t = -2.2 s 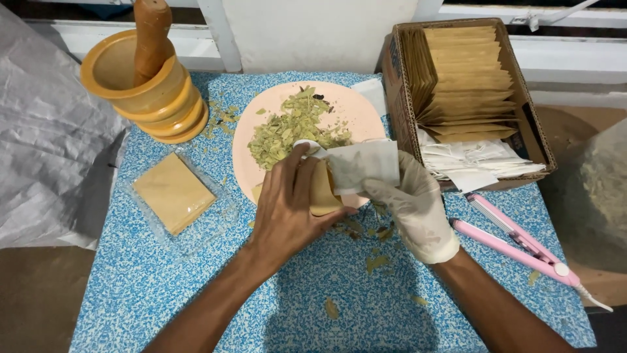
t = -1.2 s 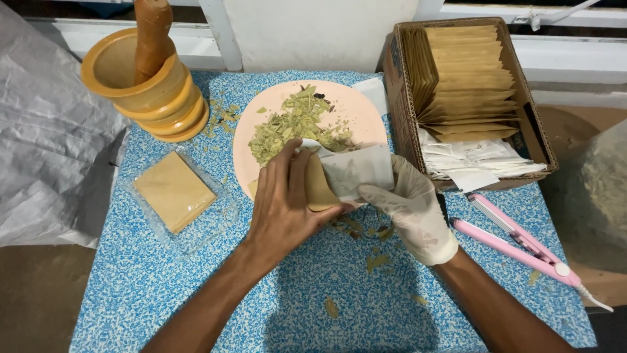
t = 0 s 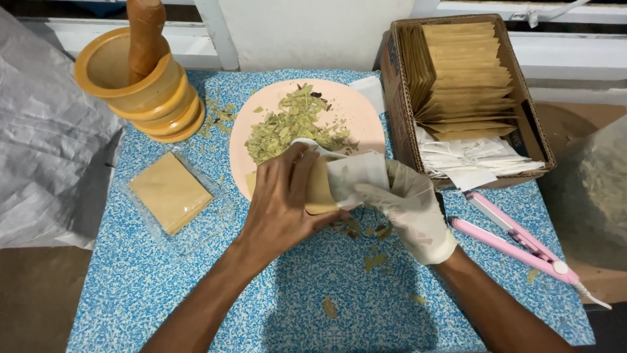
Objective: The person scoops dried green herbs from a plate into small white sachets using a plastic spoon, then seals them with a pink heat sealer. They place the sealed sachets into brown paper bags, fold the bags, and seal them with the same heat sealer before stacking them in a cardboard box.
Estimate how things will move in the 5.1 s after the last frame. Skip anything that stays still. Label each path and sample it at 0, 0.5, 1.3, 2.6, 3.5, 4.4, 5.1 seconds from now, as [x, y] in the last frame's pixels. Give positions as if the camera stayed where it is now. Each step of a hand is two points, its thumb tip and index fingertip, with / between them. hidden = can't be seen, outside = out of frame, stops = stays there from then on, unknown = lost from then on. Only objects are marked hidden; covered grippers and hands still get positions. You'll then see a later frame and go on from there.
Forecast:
white herb-filled sachet: [356, 178] [347, 184] [345, 197] hidden hidden hidden hidden
brown paper bag: [315, 189] [317, 191] [315, 204] [319, 220] [319, 217] [316, 209] [319, 213]
left hand: [350, 216]/[315, 155] [348, 220]/[318, 153] [348, 250]/[332, 168] [350, 271]/[341, 193] [351, 260]/[346, 185] [348, 251]/[338, 176] [345, 261]/[340, 179]
right hand: [337, 195]/[343, 177] [349, 182]/[347, 176] [368, 201]/[344, 204] [395, 183]/[377, 181] [370, 219]/[340, 211] [347, 214]/[330, 212] [355, 233]/[330, 222]

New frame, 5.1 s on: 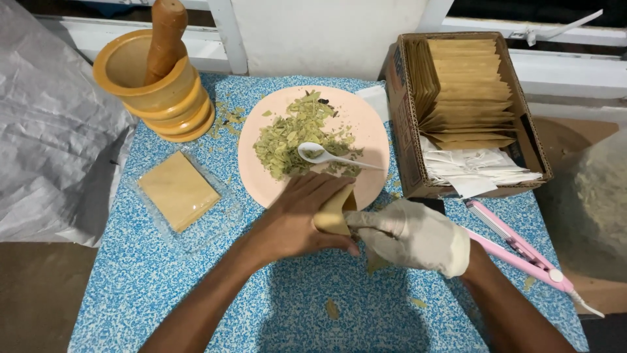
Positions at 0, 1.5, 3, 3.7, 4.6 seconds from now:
brown paper bag: [332, 213] [331, 209] [329, 206] [332, 189] [345, 203]
left hand: [356, 259]/[353, 181] [358, 253]/[351, 177] [361, 249]/[349, 172] [357, 235]/[331, 154] [338, 190]/[326, 199]
right hand: [366, 233]/[341, 222] [368, 215]/[357, 202] [370, 208]/[362, 214] [312, 205]/[326, 173] [339, 193]/[345, 177]

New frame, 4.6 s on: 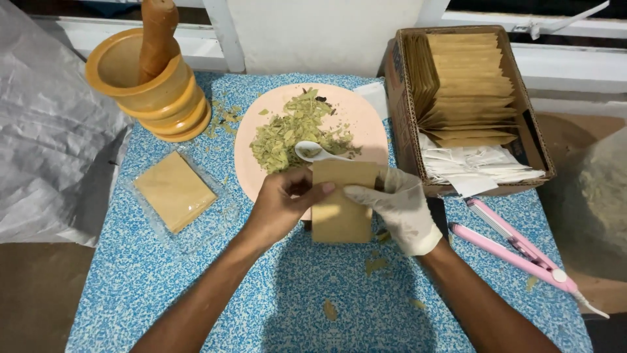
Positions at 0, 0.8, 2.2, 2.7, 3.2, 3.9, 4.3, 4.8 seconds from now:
brown paper bag: [343, 202] [344, 193] [341, 189] [341, 190] [337, 192] [340, 212] stops
pink heat sealer: [512, 247] [512, 247] [503, 240] [470, 215] [377, 167] [367, 196] stops
left hand: [335, 189]/[323, 198] [331, 183]/[330, 183] [326, 178]/[327, 173] [325, 177]/[327, 175] [327, 181]/[326, 176] [337, 204]/[335, 196] stops
right hand: [336, 191]/[343, 175] [350, 175]/[350, 177] [481, 249]/[502, 211] [461, 231]/[454, 184] [386, 159]/[379, 147] [386, 181]/[353, 167] [358, 211]/[355, 178] [367, 198]/[354, 176]

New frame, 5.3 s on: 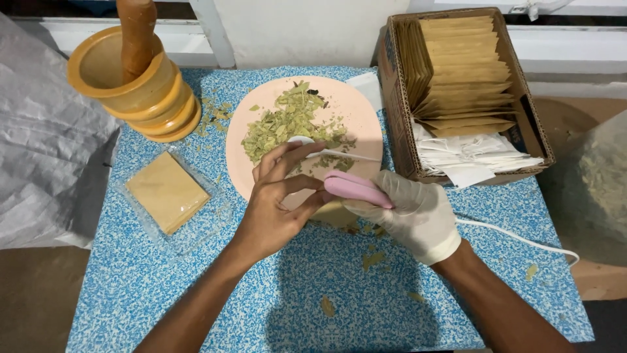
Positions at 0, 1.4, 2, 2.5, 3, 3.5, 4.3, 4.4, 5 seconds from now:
brown paper bag: [335, 210] [343, 203] [347, 192] [350, 189] [349, 191] stops
pink heat sealer: [364, 192] [376, 182] [385, 172] stops
left hand: [332, 201]/[330, 191] [329, 193]/[328, 194] [328, 190]/[324, 192] stops
right hand: [369, 210]/[360, 176] [353, 190]/[369, 184] [364, 177]/[380, 178] [368, 175]/[383, 175] [369, 175]/[384, 177] [366, 176]/[382, 178] [367, 175]/[385, 178] [367, 175]/[383, 177] [372, 171]/[387, 171]

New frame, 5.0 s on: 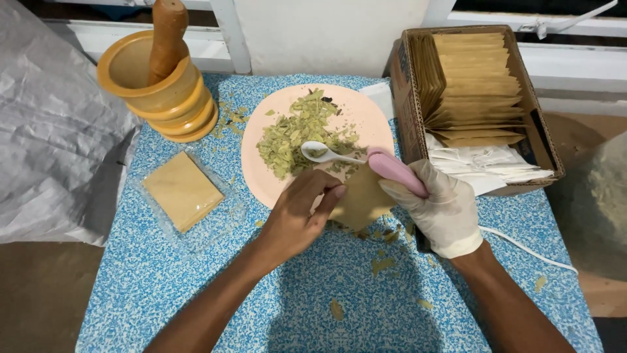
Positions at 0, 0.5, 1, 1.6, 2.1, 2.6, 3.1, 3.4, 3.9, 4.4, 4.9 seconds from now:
brown paper bag: [362, 198] [361, 198] [363, 199] [361, 200] [359, 200] [360, 200] [361, 201] [359, 200] [361, 200] [360, 202] [353, 210]
pink heat sealer: [402, 176] [402, 176] [403, 177] [400, 178] [399, 178] [398, 179] [399, 178] [397, 178] [398, 178] [395, 179] [385, 186]
right hand: [386, 177]/[400, 177] [383, 179]/[397, 177] [382, 179]/[397, 178] [379, 180]/[394, 183] [381, 181]/[396, 184] [381, 181]/[397, 185] [380, 180]/[396, 183] [382, 181]/[395, 184] [384, 183]/[400, 185] [381, 189]/[399, 189] [368, 200]/[383, 185]

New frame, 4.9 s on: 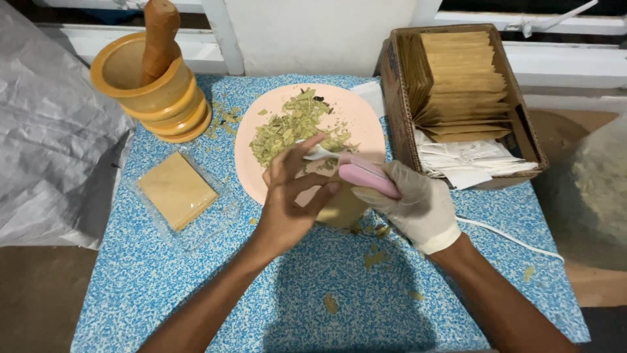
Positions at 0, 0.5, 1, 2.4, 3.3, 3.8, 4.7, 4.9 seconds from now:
brown paper bag: [344, 203] [341, 183] [339, 185] [337, 180] [399, 133] [460, 106] [500, 105] [497, 109]
pink heat sealer: [375, 179] [452, 222] [481, 226] [511, 237] stops
left hand: [334, 184]/[333, 186] [325, 174]/[328, 168] [325, 176]/[328, 173] [318, 169]/[323, 171] [375, 139]/[374, 132] [446, 96]/[442, 95] [459, 143]/[443, 69] [455, 139]/[445, 71]
right hand: [359, 193]/[374, 178] [437, 246]/[432, 191] [461, 244]/[479, 196] [338, 173]/[342, 147] [416, 136]/[420, 73] [481, 107]/[477, 97] [535, 111]/[541, 99] [529, 114]/[531, 99]

